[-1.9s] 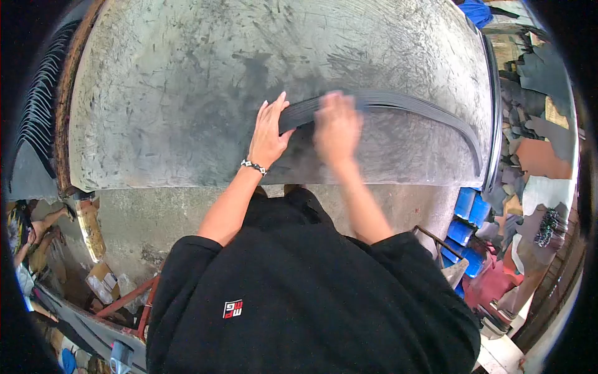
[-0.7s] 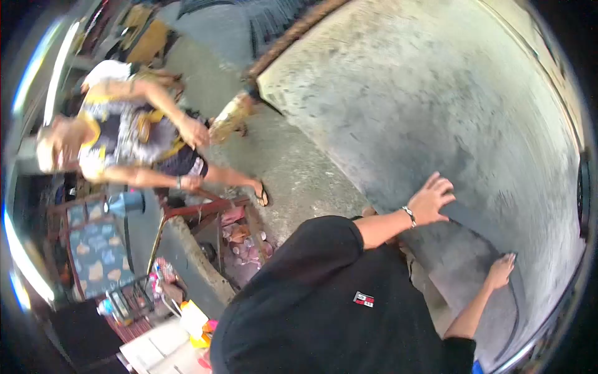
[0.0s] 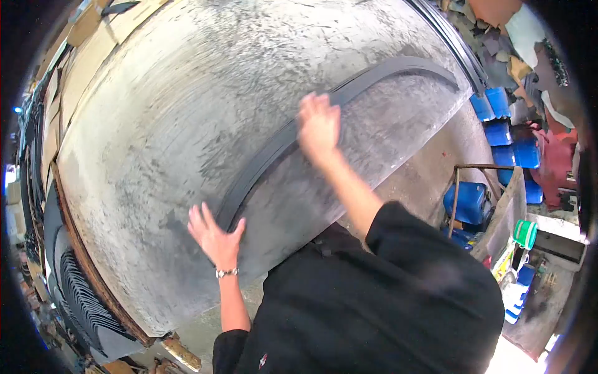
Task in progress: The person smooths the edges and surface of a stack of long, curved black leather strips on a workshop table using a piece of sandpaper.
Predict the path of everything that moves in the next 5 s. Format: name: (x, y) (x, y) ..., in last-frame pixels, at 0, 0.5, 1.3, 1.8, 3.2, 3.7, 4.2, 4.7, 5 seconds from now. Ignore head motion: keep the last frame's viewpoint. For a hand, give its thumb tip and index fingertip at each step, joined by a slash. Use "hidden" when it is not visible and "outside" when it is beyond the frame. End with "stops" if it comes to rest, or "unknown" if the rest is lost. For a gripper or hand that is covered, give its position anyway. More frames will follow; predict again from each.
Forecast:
dark square of sandpaper: (322, 103) (336, 92) (385, 75) (408, 129) (419, 66) (386, 75) (370, 84) (411, 65) (373, 81)
stack of long black leather strips: (301, 123) (322, 110) (329, 104) (309, 116) (361, 82) (355, 87) stops
left hand: (239, 220)/(201, 203) (262, 175)/(236, 159) (263, 175)/(237, 158) (221, 240)/(192, 234) (347, 104)/(333, 85) stops
right hand: (302, 117)/(307, 100) (320, 110)/(324, 89) (373, 83)/(373, 72) (392, 140)/(396, 127) (407, 67)/(410, 59) (371, 85)/(371, 73) (366, 97)/(362, 83) (401, 72)/(400, 64) (369, 95)/(367, 81)

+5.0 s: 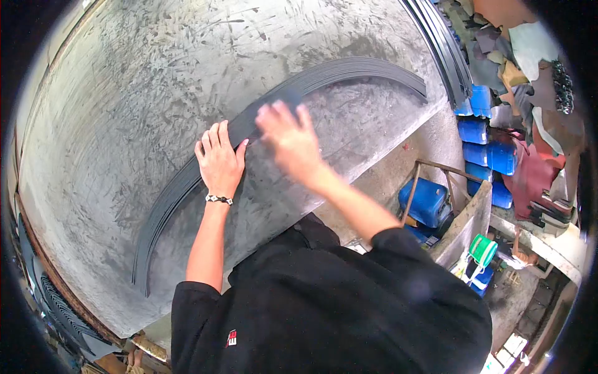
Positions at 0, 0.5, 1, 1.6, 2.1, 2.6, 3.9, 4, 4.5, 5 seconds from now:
dark square of sandpaper: (282, 107) (331, 69) (365, 63) (257, 111) (343, 72) (344, 73) (318, 80) (254, 113) (282, 94) (273, 105)
stack of long black leather strips: (252, 116) (252, 118) (252, 117) (236, 131) (242, 125) (232, 134) (199, 165) (198, 165) (191, 173) (203, 161)
left hand: (245, 140)/(224, 120) (245, 140)/(224, 120) (246, 142)/(226, 123) (243, 142)/(225, 122) (245, 143)/(226, 123) (216, 175)/(182, 150) (191, 190)/(154, 175) stops
right hand: (274, 128)/(273, 108) (312, 83)/(314, 67) (342, 62)/(348, 53) (242, 141)/(240, 121) (298, 88)/(304, 70) (323, 82)/(329, 70) (301, 94)/(305, 80) (246, 136)/(245, 116) (265, 112)/(270, 95) (261, 124)/(256, 107)

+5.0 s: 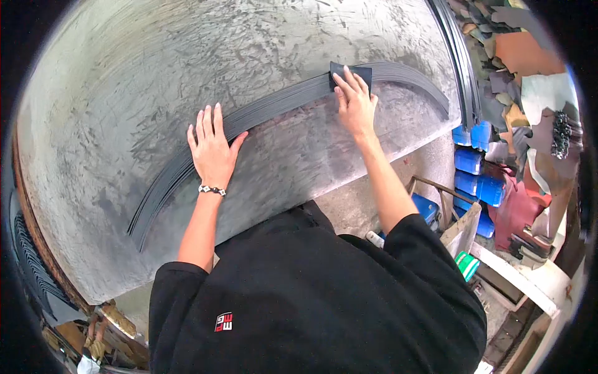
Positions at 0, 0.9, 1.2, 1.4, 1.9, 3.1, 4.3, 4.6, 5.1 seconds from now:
dark square of sandpaper: (350, 79) (380, 82) (355, 84) (324, 88) (285, 118) (361, 86) (377, 80) (468, 107) (357, 75)
stack of long black leather strips: (273, 105) (278, 102) (279, 101) (276, 102) (247, 122) (270, 105) (345, 77) (363, 73) (339, 79)
left hand: (244, 131)/(216, 104) (243, 131)/(217, 103) (243, 131)/(217, 103) (245, 131)/(218, 102) (250, 136)/(218, 108) (228, 141)/(196, 113) (336, 105)/(322, 67) (404, 99)/(396, 67) (347, 90)/(335, 55)
right hand: (335, 90)/(334, 76) (361, 82)/(366, 72) (341, 95)/(340, 80) (320, 99)/(324, 84) (277, 138)/(273, 118) (339, 90)/(348, 75) (367, 92)/(369, 75) (459, 100)/(462, 97) (352, 93)/(353, 78)

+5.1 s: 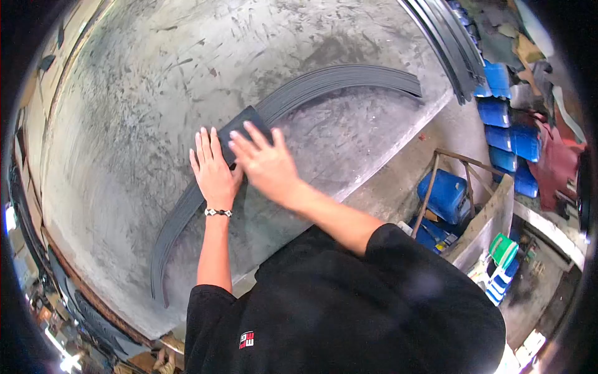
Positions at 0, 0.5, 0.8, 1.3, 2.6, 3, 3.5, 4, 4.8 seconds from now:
dark square of sandpaper: (243, 134) (292, 93) (240, 117) (260, 110) (355, 63) (355, 67) (347, 66) (304, 81) (315, 76)
stack of long black leather strips: (227, 150) (233, 145) (232, 142) (235, 143) (227, 149) (216, 163) (206, 179) (197, 186) (205, 180)
left hand: (246, 152)/(210, 128) (245, 151)/(215, 132) (245, 152)/(217, 132) (243, 156)/(221, 134) (265, 133)/(253, 109) (230, 182)/(189, 151) (213, 193)/(174, 182) (199, 184)/(186, 176) (209, 162)/(210, 158)
right hand: (244, 160)/(239, 142) (282, 113)/(281, 96) (234, 148)/(229, 123) (255, 138)/(249, 120) (332, 73)/(333, 59) (331, 77)/(334, 63) (323, 76)/(322, 58) (285, 98)/(283, 81) (290, 83)/(290, 70)

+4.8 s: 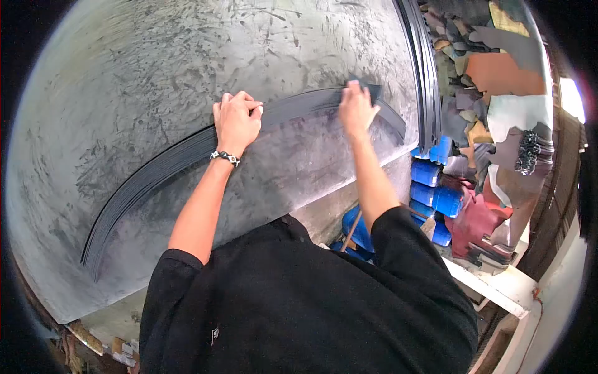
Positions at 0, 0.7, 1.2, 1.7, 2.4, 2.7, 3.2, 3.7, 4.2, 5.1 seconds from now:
dark square of sandpaper: (363, 94) (327, 93) (305, 95) (260, 110) (338, 94) (272, 102) (292, 98) (176, 146) (417, 152) (335, 106)
stack of long black leather strips: (238, 124) (223, 133) (226, 132) (223, 132) (220, 133) (224, 133) (218, 135) (244, 118) (291, 110) (304, 102)
left hand: (258, 109)/(258, 106) (216, 131)/(205, 117) (167, 152)/(157, 130) (173, 148)/(168, 137) (200, 136)/(199, 132) (201, 135)/(200, 129) (174, 141)/(172, 136) (130, 170)/(129, 164) (278, 135)/(260, 94) (304, 112)/(302, 83)
right hand: (342, 89)/(345, 80) (313, 106)/(312, 88) (288, 109)/(289, 93) (245, 136)/(245, 114) (313, 98)/(316, 86) (261, 124)/(258, 106) (276, 113)/(279, 95) (177, 174)/(170, 153) (406, 146)/(413, 139) (323, 125)/(328, 107)

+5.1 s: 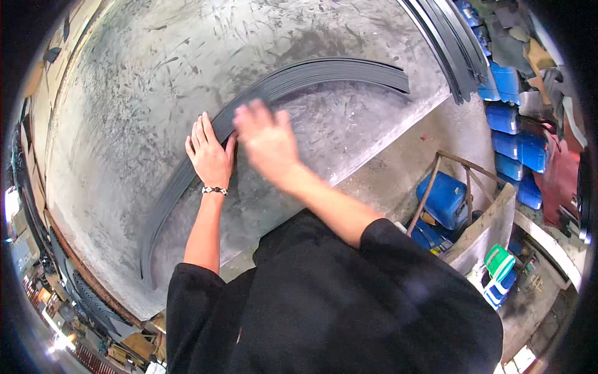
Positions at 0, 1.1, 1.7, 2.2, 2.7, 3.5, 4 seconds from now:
dark square of sandpaper: (254, 109) (346, 79) (212, 136) (251, 105) (221, 122) hidden hidden
stack of long black leather strips: (222, 125) (209, 152) (212, 153) (214, 143) (211, 139) (220, 126) (201, 153)
left hand: (232, 131)/(204, 113) (199, 168)/(167, 155) (200, 168)/(170, 155) (199, 167)/(167, 156) (200, 168)/(169, 154) (368, 88)/(351, 52) (157, 212)/(142, 213)
right hand: (249, 139)/(243, 118) (318, 81)/(326, 70) (205, 166)/(204, 142) (235, 127)/(242, 104) (220, 142)/(219, 120) (444, 158)/(442, 160) (443, 168)/(441, 176)

